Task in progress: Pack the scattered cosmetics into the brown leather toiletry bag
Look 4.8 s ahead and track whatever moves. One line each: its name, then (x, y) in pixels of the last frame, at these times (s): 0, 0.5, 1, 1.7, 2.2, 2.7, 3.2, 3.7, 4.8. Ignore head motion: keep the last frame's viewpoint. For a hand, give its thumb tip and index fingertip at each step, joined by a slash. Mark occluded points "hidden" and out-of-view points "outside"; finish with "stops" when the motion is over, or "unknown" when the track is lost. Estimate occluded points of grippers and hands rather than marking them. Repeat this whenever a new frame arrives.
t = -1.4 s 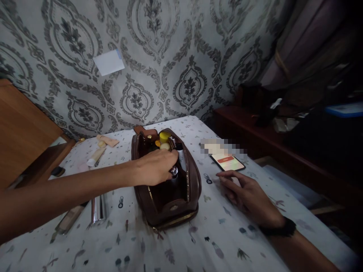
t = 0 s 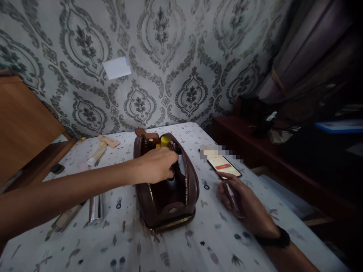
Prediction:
pink lip gloss tube: (233, 199) (228, 174) (173, 171) (165, 170) (159, 170) (163, 174) (166, 179) (169, 182) hidden
left hand: (171, 173)/(169, 169) (148, 158)/(149, 162) (137, 178)/(146, 177) (165, 174)/(177, 172) (160, 165)/(165, 164) (174, 185)/(176, 189) (171, 184)/(175, 188) (156, 183)/(153, 187) (153, 208)/(151, 213)
right hand: (224, 176)/(216, 174) (223, 155)/(217, 152) (166, 171)/(170, 166) (157, 174)/(154, 143) (199, 168)/(201, 163) (195, 200)/(198, 210) (198, 209)/(203, 226) (200, 215)/(206, 234) (201, 215)/(208, 235)

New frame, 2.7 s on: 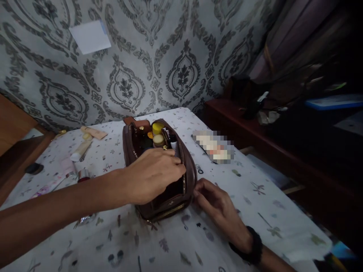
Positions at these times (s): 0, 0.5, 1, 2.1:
pink lip gloss tube: (158, 167) (162, 170) (165, 173) hidden
left hand: (170, 176)/(173, 180) (167, 175)/(171, 179) (150, 176)/(147, 181) (149, 200)/(147, 206)
right hand: (192, 188)/(195, 197) (196, 197)/(201, 212) (199, 203)/(205, 219) (199, 203)/(206, 219)

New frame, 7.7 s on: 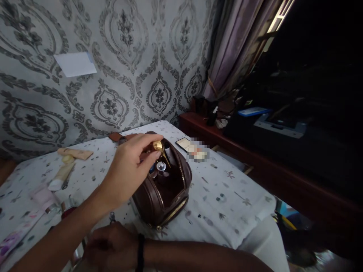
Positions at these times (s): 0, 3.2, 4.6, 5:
gold-capped bottle: (158, 146) (171, 161) stops
left hand: (158, 151)/(164, 139) (165, 158)/(169, 160) (37, 199)/(44, 191) (61, 165)/(60, 159)
right hand: (85, 261)/(86, 260) (76, 264)/(78, 267) (78, 261)/(75, 265) (83, 256)/(78, 262)

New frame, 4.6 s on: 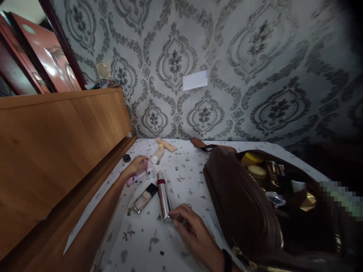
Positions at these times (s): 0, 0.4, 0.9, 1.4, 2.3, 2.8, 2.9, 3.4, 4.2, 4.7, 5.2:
small jar with pale yellow lid: (161, 146) (161, 146) (162, 145) (171, 154) (188, 194) (182, 198) (181, 200) (170, 176) stops
small jar with black lid: (126, 158) (126, 158) (126, 158) (126, 158) (126, 158) (126, 158) (126, 158) (126, 158) (128, 156) (160, 173) (180, 199)
left hand: (146, 163)/(148, 160) (159, 148)/(159, 144) (164, 147)/(163, 145) (174, 156)/(173, 153) (185, 199)/(188, 188) (164, 176)/(166, 175) (164, 177)/(167, 173) (175, 180)/(175, 171) (131, 157)/(132, 154) (164, 181)/(164, 169) (181, 209)/(182, 192)
right hand: (173, 219)/(168, 219) (175, 218)/(171, 219) (172, 227)/(168, 219) (178, 219)/(173, 219) (193, 196)/(189, 191) (184, 199)/(187, 197) (183, 201)/(186, 198) (188, 200)/(188, 196) (185, 201)/(182, 203) (186, 200)/(180, 194) (187, 201)/(184, 193)

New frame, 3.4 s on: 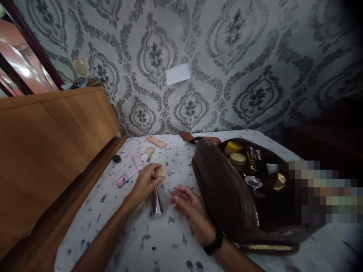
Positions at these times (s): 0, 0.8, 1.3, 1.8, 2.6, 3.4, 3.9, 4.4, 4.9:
small jar with black lid: (117, 159) (118, 158) (149, 171) (169, 195) (167, 197) (168, 195) (169, 201) stops
left hand: (163, 176)/(163, 167) (121, 158)/(122, 154) (152, 179)/(152, 166) (170, 204)/(170, 187) (168, 206)/(167, 191) (167, 205)/(167, 190) (168, 208)/(170, 194) (169, 210)/(170, 193) (169, 212)/(171, 194)
right hand: (174, 194)/(176, 190) (171, 196)/(170, 198) (173, 194)/(169, 190) (173, 196)/(172, 187) (169, 204)/(170, 191) (169, 204)/(172, 189) (173, 198)/(171, 197) (171, 199)/(172, 199) (176, 195)/(175, 206)

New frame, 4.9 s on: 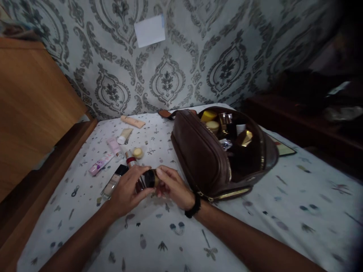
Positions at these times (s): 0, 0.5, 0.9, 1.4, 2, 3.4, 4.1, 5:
small jar with pale yellow lid: (137, 153) (137, 153) (137, 153) (137, 153) (137, 153) (137, 153) (137, 153) (153, 168)
small jar with black lid: (150, 179) (158, 175) (180, 126) (206, 105) (204, 115) (205, 123) hidden hidden
left hand: (151, 187)/(151, 170) (152, 181)/(155, 164) (179, 126)/(178, 117) (211, 112)/(205, 97) (201, 121)/(204, 115) (201, 126)/(203, 120) (144, 132)/(143, 132) (156, 174)/(158, 161)
right hand: (156, 169)/(157, 180) (166, 156)/(154, 173) (162, 167)/(152, 181) (161, 169)/(153, 181) (164, 170)/(155, 180) (161, 171)/(154, 180) (160, 171)/(163, 185) (161, 163)/(153, 168)

